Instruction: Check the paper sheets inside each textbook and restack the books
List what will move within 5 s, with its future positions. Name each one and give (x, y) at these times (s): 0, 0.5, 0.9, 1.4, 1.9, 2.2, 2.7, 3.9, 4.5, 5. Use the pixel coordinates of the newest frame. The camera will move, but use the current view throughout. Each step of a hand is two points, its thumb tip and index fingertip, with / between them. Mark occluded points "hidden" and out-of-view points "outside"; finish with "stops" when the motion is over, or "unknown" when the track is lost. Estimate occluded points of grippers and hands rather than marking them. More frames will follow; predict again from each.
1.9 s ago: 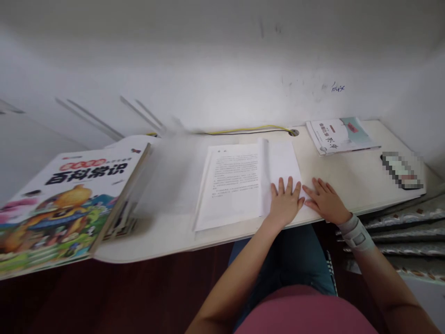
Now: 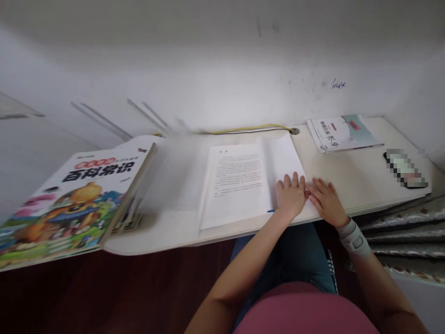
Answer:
left hand: (307, 191)/(303, 178) (301, 187)/(300, 189) (296, 165)/(297, 154) (298, 156)/(299, 146) (296, 200)/(292, 179) (302, 205)/(297, 184) (312, 201)/(307, 182) (268, 204)/(261, 185) (267, 202)/(260, 186) (264, 204)/(256, 187)
right hand: (312, 196)/(306, 185) (305, 201)/(302, 191) (305, 200)/(301, 192) (304, 201)/(300, 192) (308, 199)/(303, 187) (319, 188)/(320, 172) (317, 191)/(320, 174) (280, 229)/(286, 198) (273, 223)/(282, 192) (279, 222)/(289, 193)

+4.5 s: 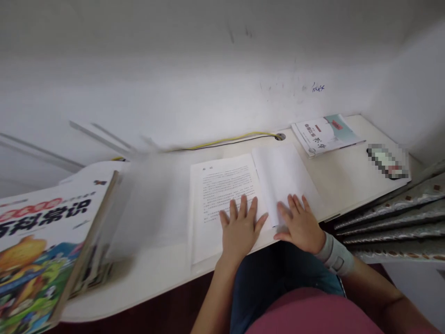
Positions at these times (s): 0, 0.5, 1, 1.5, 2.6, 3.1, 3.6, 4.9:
pink world history textbook: (252, 197) (251, 199) (251, 199) (252, 199) (254, 199) (253, 200) (253, 200) (289, 190)
clear plastic book cover: (261, 195) (261, 197) (262, 196) (262, 196) (262, 198) (260, 199) (257, 199) (278, 194)
left hand: (265, 216)/(255, 199) (261, 218)/(251, 201) (288, 219)/(281, 196) (301, 217)/(295, 194) (203, 219)/(192, 209) (206, 219)/(198, 209) (201, 214)/(190, 222) (246, 190)/(235, 176)
right hand: (275, 237)/(280, 203) (281, 235)/(286, 202) (315, 190)/(317, 176) (308, 201)/(312, 184) (281, 215)/(288, 190) (281, 218)/(283, 198) (267, 239)/(264, 212) (311, 188)/(302, 181)

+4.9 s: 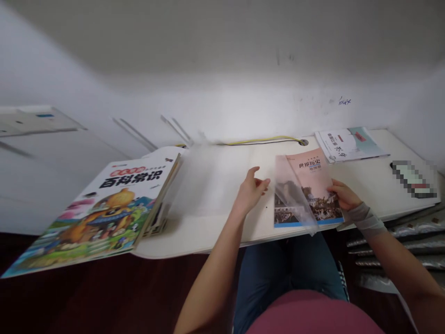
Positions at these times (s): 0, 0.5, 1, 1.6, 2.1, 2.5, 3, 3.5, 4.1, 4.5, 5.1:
pink world history textbook: (306, 189) (312, 188) (307, 190) (309, 189) (305, 187) (308, 188) (298, 191) (293, 190) (291, 193) (294, 188) (289, 192)
clear plastic book cover: (296, 190) (289, 187) (276, 192) (276, 192) (276, 192) (272, 189) (257, 194) (253, 195) stops
left hand: (270, 182)/(262, 169) (290, 191)/(282, 172) (243, 201)/(241, 182) (298, 209)/(290, 193) (323, 198)/(315, 210) (267, 205)/(261, 194) (241, 208)/(233, 194) (246, 210)/(237, 196) (280, 228)/(266, 203) (292, 231)/(277, 209) (283, 233)/(267, 212)
right hand: (326, 190)/(318, 183) (303, 212)/(293, 198) (327, 212)/(330, 193) (339, 196)/(341, 182) (325, 199)/(322, 182) (284, 217)/(278, 198) (262, 223)/(259, 203) (251, 226)/(252, 204) (266, 221)/(255, 211) (314, 209)/(315, 190) (295, 212)/(295, 193)

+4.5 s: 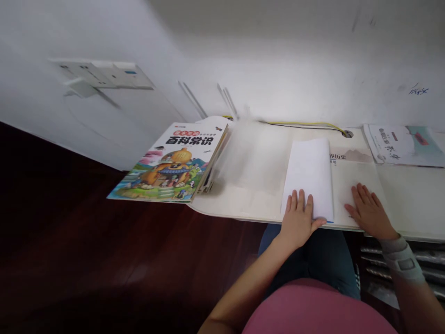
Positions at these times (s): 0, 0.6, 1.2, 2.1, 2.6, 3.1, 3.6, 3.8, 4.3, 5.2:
pink world history textbook: (332, 181) (327, 184) (324, 182) (322, 183) (324, 183) (324, 184) (321, 183) (319, 183) (318, 181) (314, 183)
left hand: (324, 223)/(311, 197) (315, 223)/(300, 198) (298, 211)/(296, 201) (293, 212)/(296, 202) (300, 212)/(296, 200) (333, 212)/(315, 183) (326, 208)/(309, 185) (322, 209)/(304, 187) (335, 206)/(318, 181) (321, 199)/(302, 179)
right hand: (348, 207)/(353, 188) (330, 205)/(332, 186) (316, 193)/(316, 175) (286, 157)/(285, 147) (309, 166)/(306, 157) (334, 207)/(336, 189) (335, 206)/(337, 189) unknown

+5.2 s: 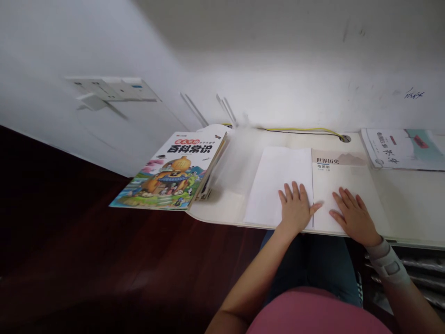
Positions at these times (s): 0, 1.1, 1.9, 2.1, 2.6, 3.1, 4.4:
pink world history textbook: (312, 188) (342, 185) (335, 198) (332, 196) (325, 187) (324, 187) (329, 191)
clear plastic book cover: (292, 186) (330, 173) (338, 195) (333, 192) (326, 185) (325, 186) (329, 189)
left hand: (319, 205)/(300, 184) (329, 181)/(327, 159) (340, 205)/(324, 183) (345, 218)/(336, 198) (326, 175)/(323, 163) unknown
right hand: (332, 212)/(334, 193) (313, 223)/(315, 200) (385, 198)/(379, 195) (372, 176)/(368, 173) (333, 179)/(334, 168) (363, 161)/(365, 156) (346, 166)/(344, 155)

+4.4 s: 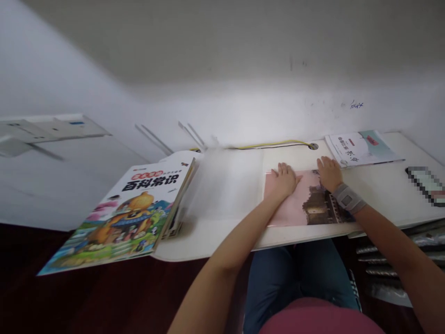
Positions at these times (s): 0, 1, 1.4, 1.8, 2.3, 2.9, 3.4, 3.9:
pink world history textbook: (307, 197) (300, 192) (299, 193) stops
clear plastic book cover: (307, 195) (300, 191) (299, 192) (301, 190) (301, 190) (300, 192) stops
left hand: (298, 174)/(289, 166) (307, 179)/(304, 170) (268, 170)/(262, 171) (265, 167)/(262, 162) (265, 165)/(261, 166) (266, 166)/(266, 167) (309, 175)/(301, 168) (307, 181)/(305, 167)
right hand: (317, 171)/(314, 161) (309, 175)/(307, 170) (316, 171)/(315, 165) (325, 162)/(324, 156) (327, 161)/(325, 160) (326, 163)/(322, 164) (326, 164)/(323, 159) (295, 168)/(291, 169)

